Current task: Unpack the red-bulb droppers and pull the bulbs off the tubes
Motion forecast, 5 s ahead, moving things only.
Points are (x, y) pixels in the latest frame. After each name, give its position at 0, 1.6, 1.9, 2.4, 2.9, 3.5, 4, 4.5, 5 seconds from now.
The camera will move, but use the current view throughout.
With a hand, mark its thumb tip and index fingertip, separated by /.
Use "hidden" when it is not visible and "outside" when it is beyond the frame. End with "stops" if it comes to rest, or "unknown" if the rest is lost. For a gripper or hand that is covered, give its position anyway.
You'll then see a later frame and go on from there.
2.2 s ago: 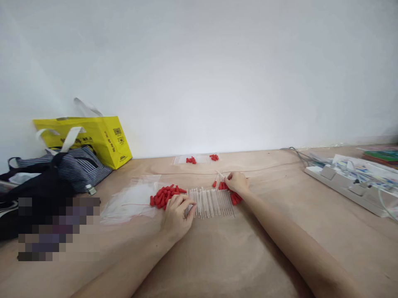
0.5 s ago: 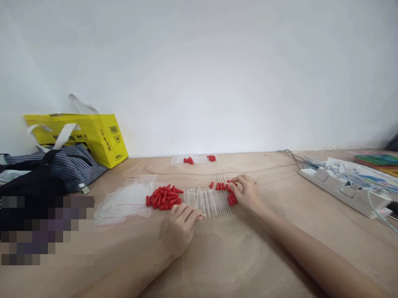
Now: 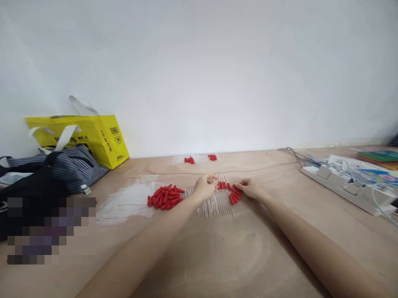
red rubber bulb: (229, 186) (231, 179) (225, 192) (212, 222) (216, 226) (218, 223) (233, 203) (241, 183) hidden
clear dropper tube: (225, 178) (228, 167) (212, 208) (205, 223) (207, 226) (209, 224) (192, 208) (208, 185) hidden
left hand: (214, 183)/(217, 180) (200, 215)/(203, 216) (201, 212)/(204, 203) (198, 220)/(199, 223) (200, 222)/(202, 226) (201, 223)/(205, 227) (189, 210)/(192, 213) (208, 191)/(207, 182) (221, 200)/(224, 195)
right hand: (235, 185)/(239, 191) (228, 172)/(227, 177) (220, 206)/(219, 210) (211, 222)/(213, 222) (214, 230)/(221, 231) (220, 223)/(225, 224) (233, 198)/(236, 204) (236, 180)/(238, 187) (236, 183)/(237, 188)

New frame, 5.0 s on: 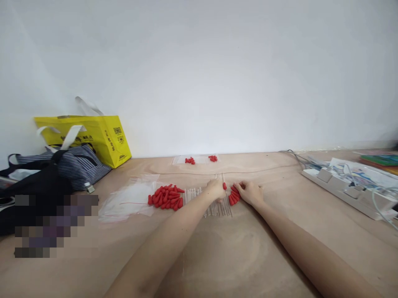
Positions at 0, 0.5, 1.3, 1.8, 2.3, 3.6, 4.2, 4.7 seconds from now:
red rubber bulb: (225, 186) (225, 186) (226, 173) (221, 193) (212, 224) (236, 183) hidden hidden
clear dropper tube: (222, 178) (222, 178) (221, 174) (202, 219) (201, 223) hidden hidden hidden
left hand: (221, 201)/(223, 196) (204, 203)/(207, 203) (188, 219)/(191, 220) (199, 221)/(203, 217) (195, 222)/(194, 227) (225, 197)/(225, 192) (215, 206)/(216, 207) (193, 216)/(196, 218)
right hand: (236, 184)/(237, 190) (237, 183)/(238, 188) (224, 176)/(225, 180) (209, 220)/(208, 221) (212, 225)/(217, 227) (237, 183)/(236, 184) (236, 181)/(236, 182) (219, 184)/(222, 188)

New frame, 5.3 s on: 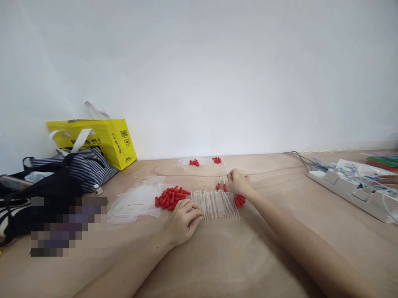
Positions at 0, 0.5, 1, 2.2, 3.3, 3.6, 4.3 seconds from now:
red rubber bulb: (230, 180) (215, 221) (215, 227) (237, 174) (227, 181) hidden hidden
clear dropper tube: (226, 168) (210, 220) (210, 226) (221, 185) hidden hidden hidden
left hand: (200, 215)/(203, 215) (206, 220)/(211, 218) (207, 222)/(207, 224) (216, 187)/(219, 182) (229, 188)/(229, 187) (225, 191)/(226, 190) (202, 208)/(204, 210)
right hand: (228, 178)/(228, 182) (217, 222)/(216, 223) (220, 228)/(224, 232) (236, 175)/(234, 177) (226, 180)/(228, 184) (222, 183)/(226, 187) (221, 184)/(225, 185)

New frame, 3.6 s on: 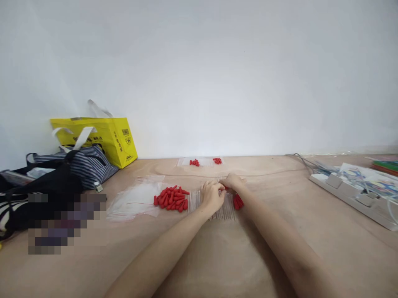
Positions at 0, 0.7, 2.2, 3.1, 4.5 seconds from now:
red rubber bulb: hidden (222, 188) (218, 224) (239, 178) hidden
clear dropper tube: hidden hidden (210, 223) (187, 199) hidden
left hand: (224, 192)/(225, 191) (200, 209)/(202, 211) (199, 219)/(204, 222) (188, 197)/(189, 196) (185, 205)/(187, 205)
right hand: (222, 184)/(225, 188) (220, 185)/(225, 186) (218, 227)/(219, 228) (235, 178)/(235, 180) (219, 183)/(221, 185)

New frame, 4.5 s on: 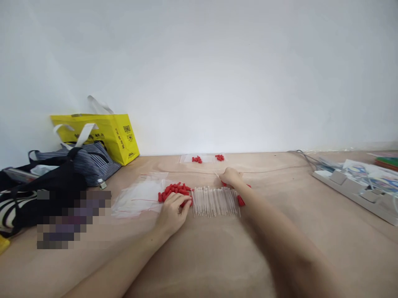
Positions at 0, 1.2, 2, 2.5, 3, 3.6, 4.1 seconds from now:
red rubber bulb: (223, 183) (229, 220) (247, 216) (239, 182) (237, 180) hidden hidden
clear dropper tube: hidden (217, 218) (201, 214) (189, 204) (201, 190) hidden hidden
left hand: (189, 201)/(191, 202) (207, 218)/(213, 214) (193, 210)/(196, 215) (190, 195)/(191, 196) (201, 194)/(201, 194) (199, 203)/(201, 201) (183, 251)/(196, 237)
right hand: (222, 179)/(224, 181) (224, 220)/(226, 224) (239, 213)/(240, 217) (238, 179)/(239, 185) (231, 179)/(235, 183) (239, 186)/(239, 189) (240, 256)/(225, 233)

